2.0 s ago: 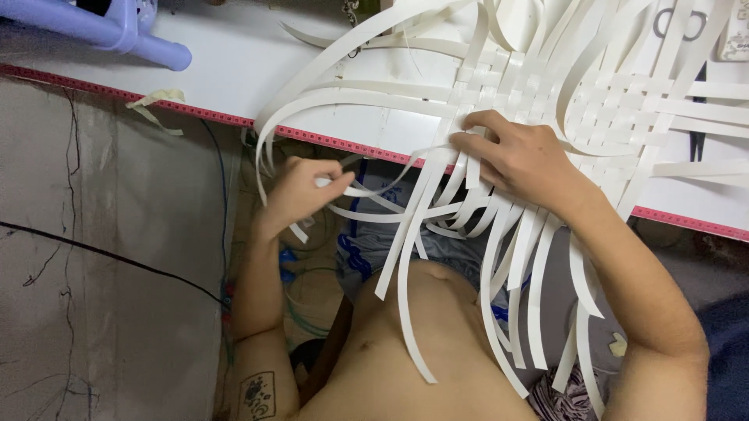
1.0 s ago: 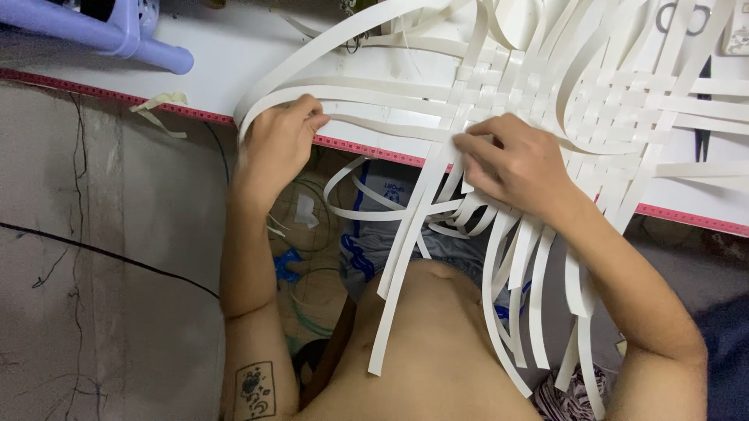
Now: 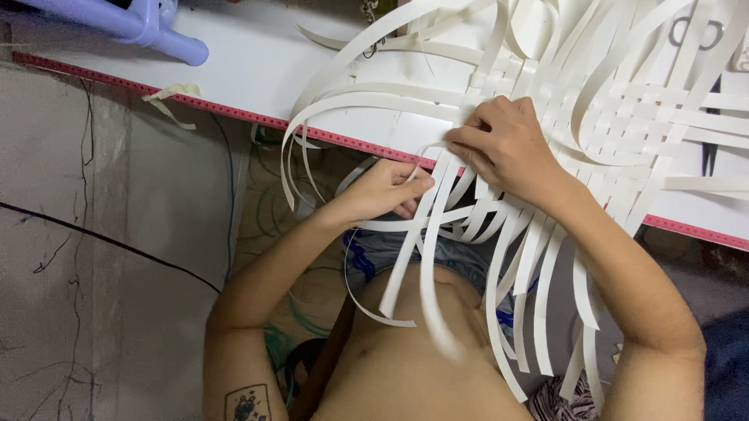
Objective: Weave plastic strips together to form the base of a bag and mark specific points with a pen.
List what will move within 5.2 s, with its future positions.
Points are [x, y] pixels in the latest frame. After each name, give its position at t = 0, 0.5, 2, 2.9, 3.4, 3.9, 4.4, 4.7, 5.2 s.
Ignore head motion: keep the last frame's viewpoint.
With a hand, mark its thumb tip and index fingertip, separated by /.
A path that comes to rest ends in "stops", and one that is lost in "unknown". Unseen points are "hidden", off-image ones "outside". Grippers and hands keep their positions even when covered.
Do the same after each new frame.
long white plastic strip: [412, 175] [410, 177] [393, 173] [487, 202] [576, 198] [554, 221] [551, 215] [523, 199] [468, 197]
left hand: [429, 179]/[434, 184] [432, 184]/[437, 182] [375, 209]/[361, 166] [491, 194]/[493, 195] [408, 171]/[412, 176] [430, 188]/[435, 182] [428, 182]/[436, 176] [416, 161]/[418, 158] [405, 156]/[399, 133]
right hand: [450, 140]/[450, 138] [417, 171]/[410, 157] [441, 133]/[466, 153] [459, 251]/[453, 250] [516, 213]/[528, 208] [502, 218]/[516, 215] [496, 211]/[504, 203] [467, 181]/[464, 173] [468, 173]/[462, 153]

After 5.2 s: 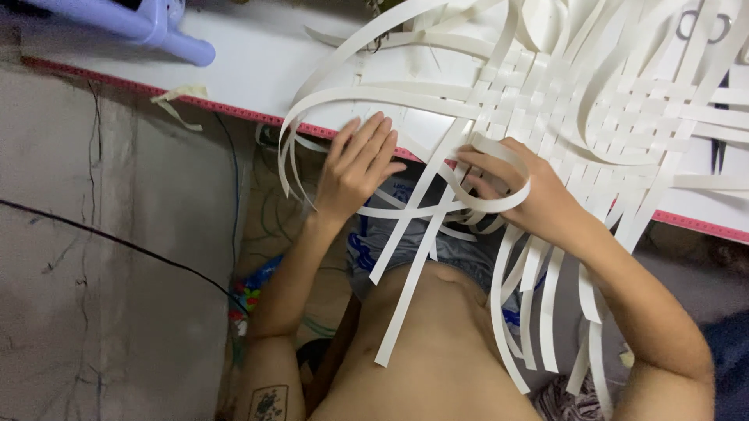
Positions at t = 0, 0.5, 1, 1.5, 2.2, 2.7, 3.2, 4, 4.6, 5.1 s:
long white plastic strip: [468, 199] [428, 169] [349, 168] [325, 153] [317, 148] [300, 158] [321, 186] [392, 183] [390, 180] [374, 166]
left hand: [405, 159]/[398, 135] [379, 117]/[384, 112] [260, 96]/[266, 89] [247, 113]/[240, 101] [231, 138]/[225, 127] [196, 137]/[188, 127] [308, 179]/[304, 153] [395, 185]/[402, 176] [382, 176]/[397, 178] [375, 163]/[377, 175]
right hand: [468, 176]/[461, 156] [477, 174]/[473, 166] [459, 182]/[449, 168] [428, 196]/[435, 176] [427, 193]/[443, 189] [435, 179]/[440, 176] [429, 174]/[430, 171] [422, 172]/[427, 173] [423, 176]/[423, 173] [427, 178]/[423, 175]

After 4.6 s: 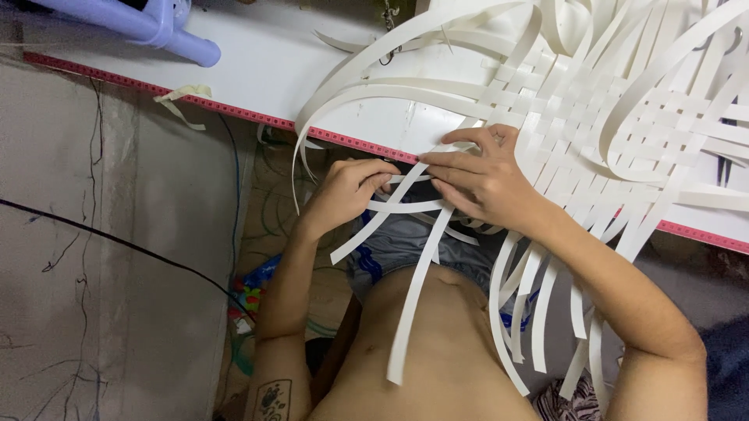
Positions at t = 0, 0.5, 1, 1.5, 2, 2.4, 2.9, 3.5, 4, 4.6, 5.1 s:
woven white plastic strip base: [578, 131] [576, 132] [576, 131] [572, 134] [572, 137] [570, 132] [575, 134] [556, 133] [561, 129] [556, 128] [550, 125]
long white plastic strip: [396, 179] [380, 165] [381, 133] [297, 110] [297, 110] [297, 110] hidden hidden hidden hidden hidden
left hand: [387, 175]/[401, 177] [380, 162]/[381, 174] [382, 118]/[367, 117] [400, 194]/[403, 180] [407, 163]/[422, 157] [414, 142]/[437, 137] [443, 161]/[448, 138] [445, 157]/[443, 139] [467, 143]/[486, 134] [510, 219]/[571, 232] [557, 240]/[576, 237]
right hand: [429, 176]/[429, 173] [433, 178]/[428, 175] [476, 153]/[468, 149] [467, 158]/[454, 142] [467, 158]/[458, 145] [502, 192]/[497, 172] [522, 184]/[521, 169] [546, 196]/[581, 174] [544, 193]/[574, 168] [608, 215]/[616, 200] [578, 203]/[592, 177]

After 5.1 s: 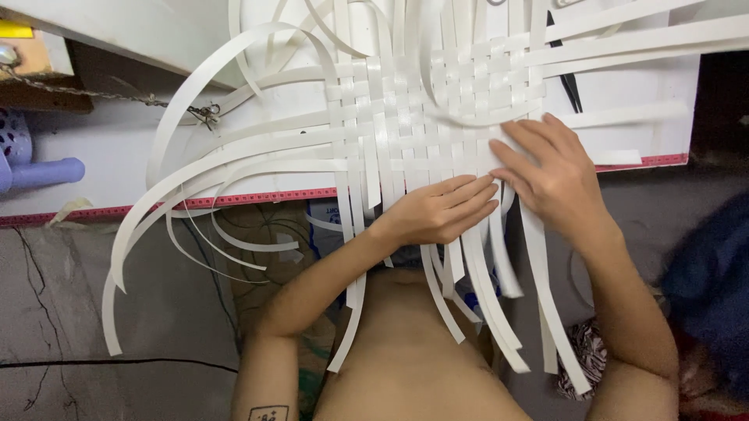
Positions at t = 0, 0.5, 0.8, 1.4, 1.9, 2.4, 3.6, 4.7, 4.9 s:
black tweezers: [566, 76] [566, 76] [566, 76] [566, 76] [566, 76] [566, 76] [665, 101] [504, 163] [496, 166]
left hand: [485, 211]/[500, 201] [487, 210]/[497, 207] [484, 208]/[491, 208] [484, 210]/[485, 212] [485, 206]/[493, 210] [484, 206]/[489, 212] [483, 199]/[498, 203] stops
right hand: [491, 169]/[491, 142] [472, 189]/[475, 154] [470, 180]/[475, 143] [462, 173]/[460, 143] [463, 165]/[451, 134] [468, 177]/[461, 151] [702, 133]/[712, 128] [471, 155]/[471, 155] [469, 154]/[467, 156]

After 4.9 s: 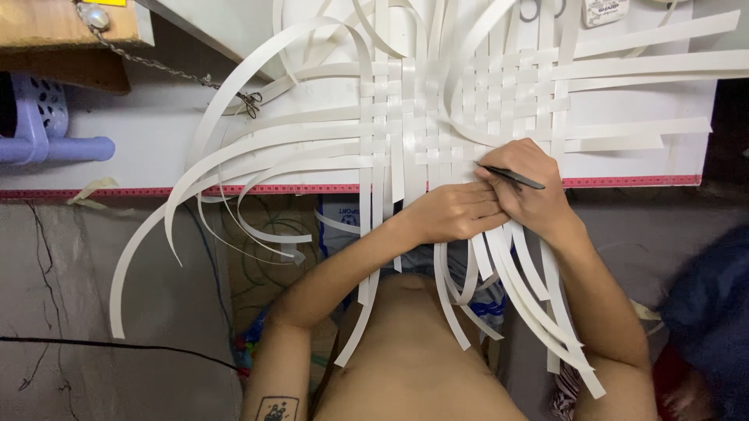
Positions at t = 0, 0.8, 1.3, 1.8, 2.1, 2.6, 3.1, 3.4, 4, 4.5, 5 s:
black tweezers: [511, 175] [518, 162] [514, 150] [516, 170] [519, 165] [506, 153] [496, 161] [495, 157] [508, 127] [483, 154] [490, 133]
left hand: [503, 214]/[509, 215] [500, 215]/[518, 216] [499, 220]/[515, 217] [466, 199]/[483, 189] [471, 206]/[482, 191] [472, 209]/[484, 190] [474, 213]/[486, 191] [475, 210]/[487, 192] [476, 211]/[489, 195] stops
right hand: [481, 166]/[480, 167] [483, 158]/[482, 161] [480, 148]/[484, 150] [477, 159]/[479, 159] [478, 155]/[479, 155] [466, 145]/[467, 143] [460, 146]/[461, 148] [457, 145]/[458, 147] [474, 110]/[470, 116] [446, 145]/[450, 148] [447, 134]/[451, 138]

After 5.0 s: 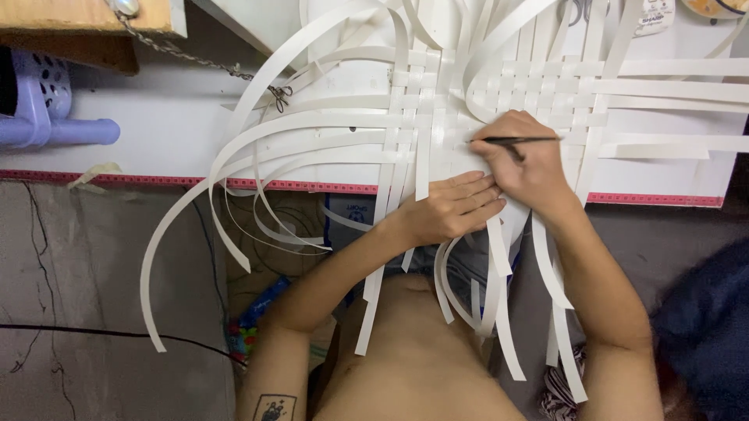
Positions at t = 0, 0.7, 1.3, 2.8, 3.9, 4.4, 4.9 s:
black tweezers: [517, 140] [518, 147] [516, 131] [513, 142] [516, 150] [543, 150] [537, 152]
right hand: [468, 137]/[472, 141] [470, 132]/[472, 132] [472, 121]/[477, 124] [463, 140]/[470, 145] [470, 145]/[479, 145] [491, 144]/[495, 148] [488, 143]/[492, 143]

